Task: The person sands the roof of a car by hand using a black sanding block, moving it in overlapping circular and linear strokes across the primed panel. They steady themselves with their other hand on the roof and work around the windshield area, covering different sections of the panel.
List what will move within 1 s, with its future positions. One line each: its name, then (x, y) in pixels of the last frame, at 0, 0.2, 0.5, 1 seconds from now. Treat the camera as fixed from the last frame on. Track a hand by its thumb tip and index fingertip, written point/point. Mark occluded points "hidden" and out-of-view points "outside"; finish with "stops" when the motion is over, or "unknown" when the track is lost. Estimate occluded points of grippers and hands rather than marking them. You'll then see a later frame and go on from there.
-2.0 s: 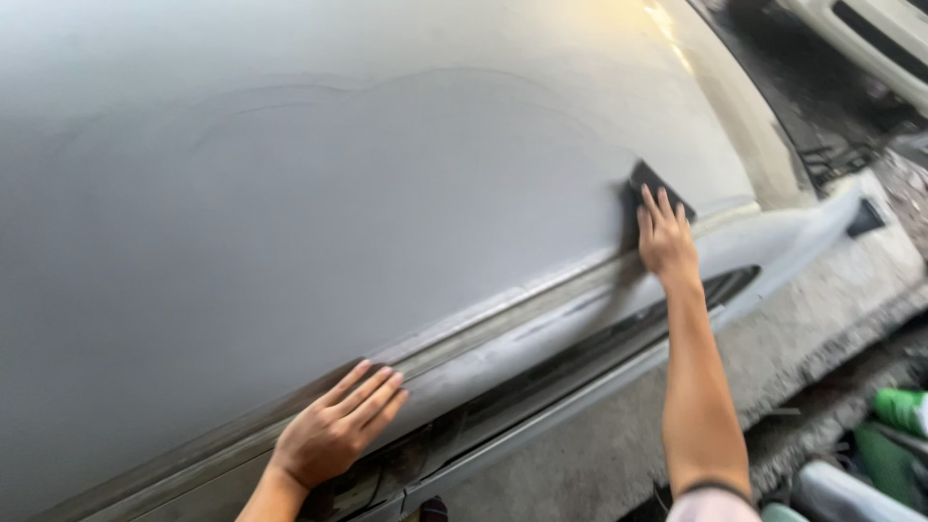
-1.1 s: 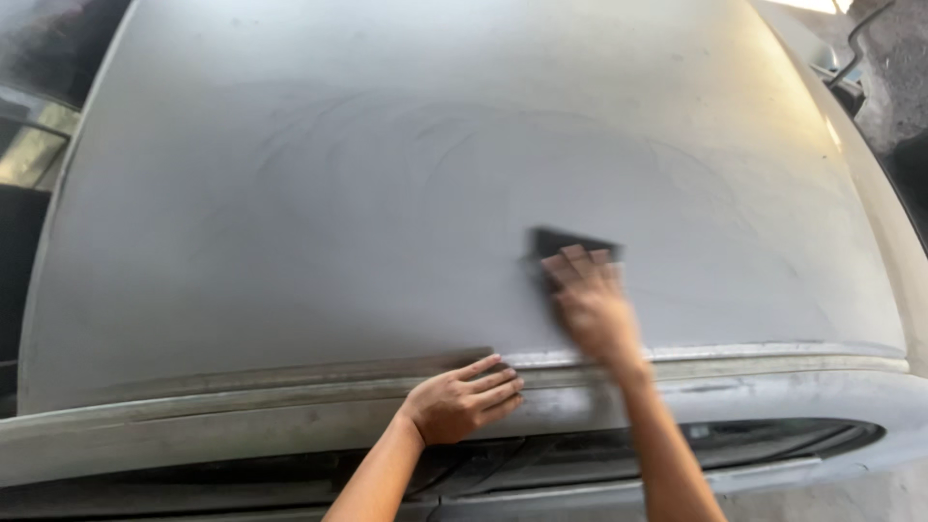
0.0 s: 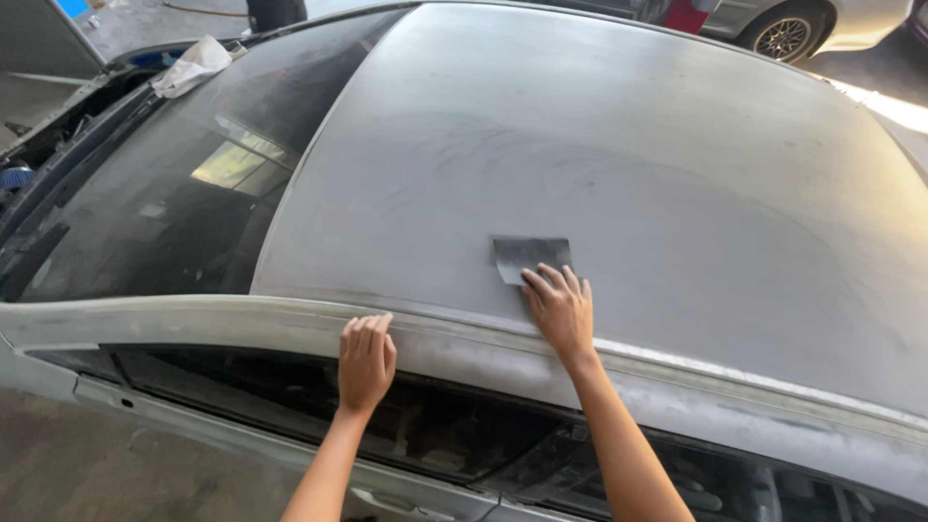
black sanding block: (532, 261) (540, 262) (551, 251) (406, 231)
left hand: (390, 333)/(390, 313) (397, 305)/(398, 279) (420, 324)/(436, 299) (438, 339)/(442, 315)
right hand: (524, 287)/(526, 270) (539, 291)/(540, 272) (545, 282)/(543, 250) (401, 255)/(391, 233)

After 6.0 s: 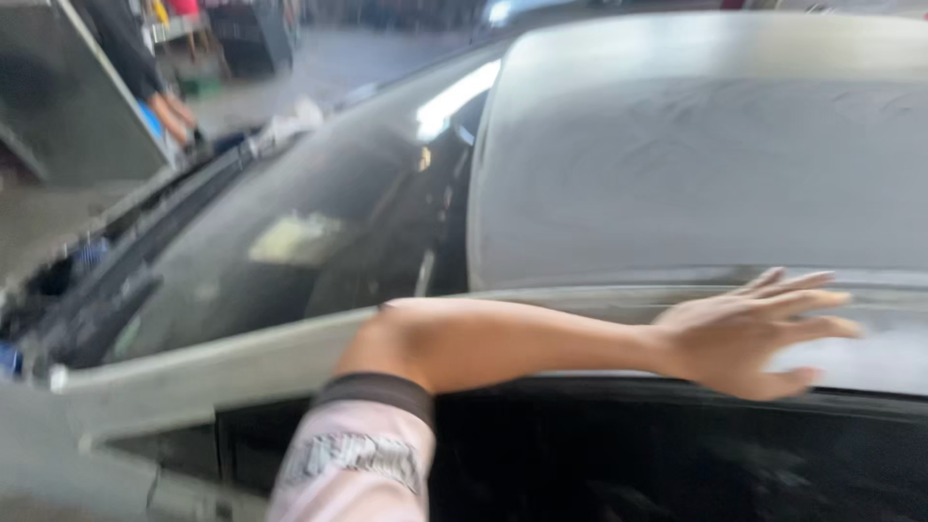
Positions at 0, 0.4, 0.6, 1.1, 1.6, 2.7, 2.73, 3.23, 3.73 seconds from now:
black sanding block: hidden hidden outside (887, 244) (552, 219) (517, 174) (510, 169) (540, 134) (544, 138)
left hand: (816, 381)/(864, 338) (756, 387)/(809, 364) (714, 354)/(753, 333) (526, 281)/(512, 250) (539, 333)/(547, 302) (547, 346)/(549, 312) (547, 346)/(549, 313) (556, 352)/(555, 318) (566, 347)/(564, 316)

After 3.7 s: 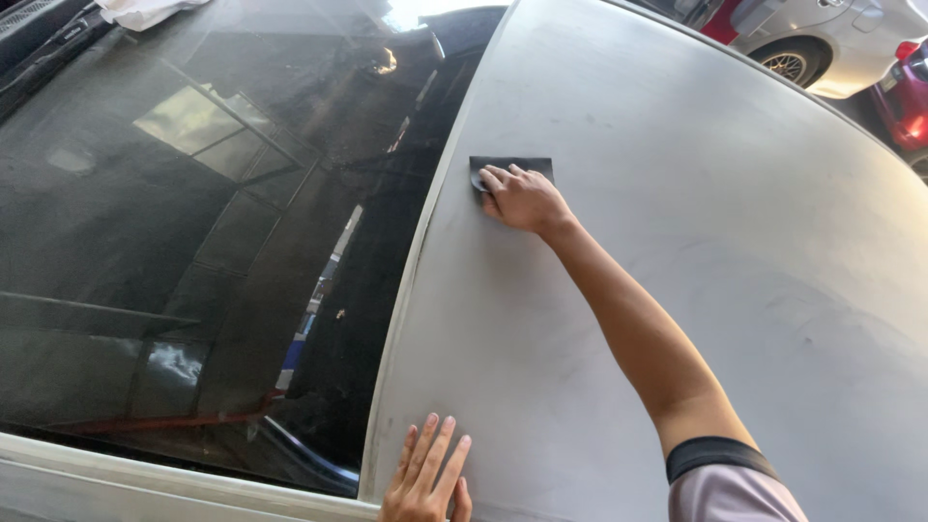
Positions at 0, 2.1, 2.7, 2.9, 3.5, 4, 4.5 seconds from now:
black sanding block: (509, 178) (502, 178) (554, 268) (524, 164) (509, 223) (711, 264) (694, 175)
left hand: (455, 474)/(463, 441) (456, 477)/(440, 446) (435, 477)/(438, 440) (427, 480)/(433, 446) (446, 463)/(440, 433) (464, 446)/(455, 415) (478, 447)/(466, 419)
right hand: (489, 196)/(485, 166) (480, 204)/(472, 173) (546, 310)/(534, 270) (514, 183)/(508, 156) (505, 255)/(493, 221) (680, 273)/(687, 236) (659, 165)/(668, 149)

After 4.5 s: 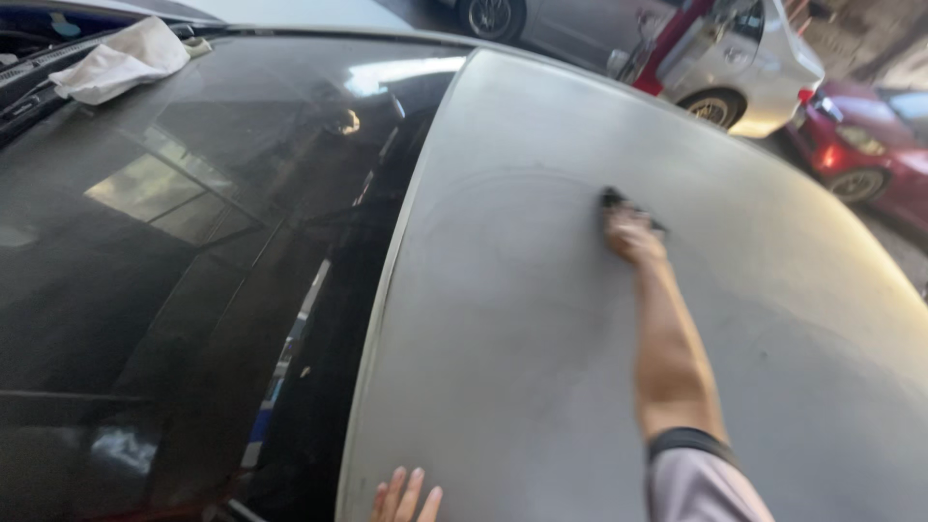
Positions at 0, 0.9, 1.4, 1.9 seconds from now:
black sanding block: (629, 216) (612, 224) (471, 187) (599, 310)
right hand: (597, 209)/(604, 195) (576, 232)/(576, 203) (458, 207)/(453, 186) (586, 341)/(574, 301)

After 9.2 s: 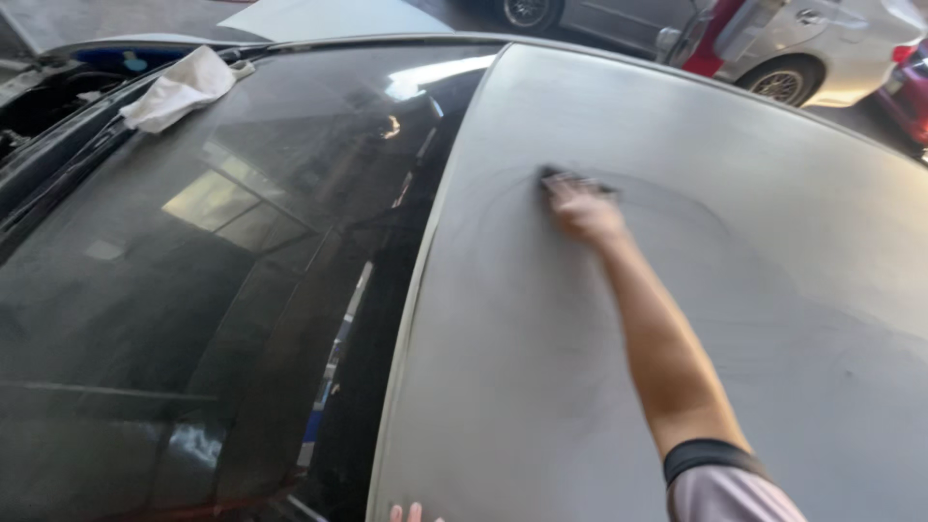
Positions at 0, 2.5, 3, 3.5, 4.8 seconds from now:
black sanding block: (577, 190) (612, 185) (504, 236) (646, 269) (571, 204)
right hand: (558, 205)/(554, 182) (578, 194)/(585, 170) (492, 265)/(483, 240) (614, 296)/(613, 254) (546, 225)/(545, 197)

